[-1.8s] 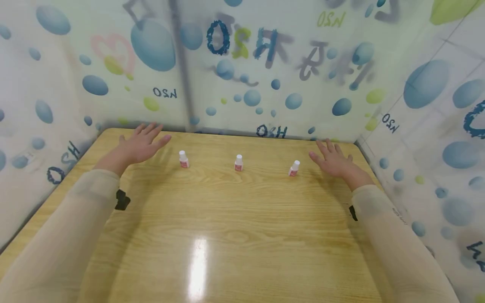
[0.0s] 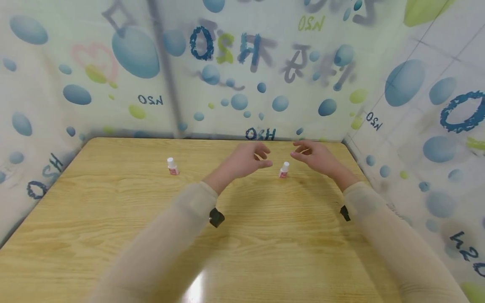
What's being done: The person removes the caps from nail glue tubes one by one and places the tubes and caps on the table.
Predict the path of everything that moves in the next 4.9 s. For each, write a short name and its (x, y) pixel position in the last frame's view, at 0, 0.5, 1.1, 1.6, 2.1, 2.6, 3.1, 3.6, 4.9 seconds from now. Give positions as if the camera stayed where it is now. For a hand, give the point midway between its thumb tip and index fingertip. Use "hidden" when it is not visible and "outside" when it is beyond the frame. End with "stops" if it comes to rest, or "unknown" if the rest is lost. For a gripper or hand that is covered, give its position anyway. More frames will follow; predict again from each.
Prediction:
left hand: (267, 159) (276, 172) (279, 175) stops
right hand: (288, 149) (283, 159) (281, 163) stops

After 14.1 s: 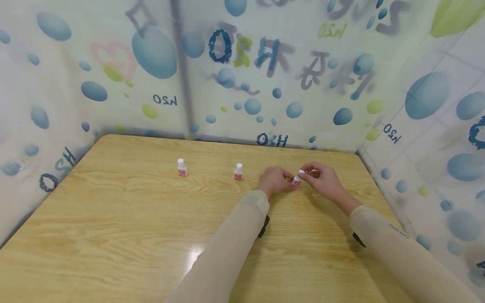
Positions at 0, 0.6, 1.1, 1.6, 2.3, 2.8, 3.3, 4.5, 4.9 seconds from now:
white nail glue cap with brush: (301, 173) (301, 173) (301, 173) (301, 173) (302, 172) (305, 169) (308, 168) (315, 165) (318, 164)
right hand: (295, 173) (295, 173) (296, 173) (295, 174) (297, 170) (302, 167) (305, 165) (314, 165) (314, 160)

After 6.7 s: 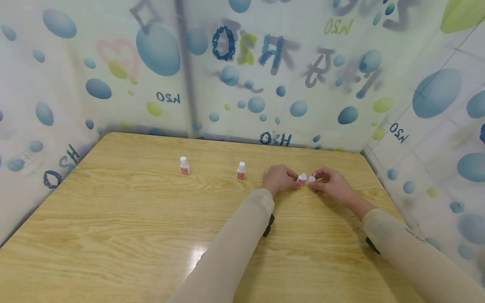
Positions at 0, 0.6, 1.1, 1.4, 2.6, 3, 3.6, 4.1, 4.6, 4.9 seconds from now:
left hand: (296, 182) (296, 182) (295, 181) (295, 181) (248, 171) (219, 163) (226, 167) (230, 171) (238, 174) (237, 175)
right hand: (307, 181) (305, 183) (306, 183) (307, 180) (272, 156) (253, 161) (239, 165) (237, 164) stops

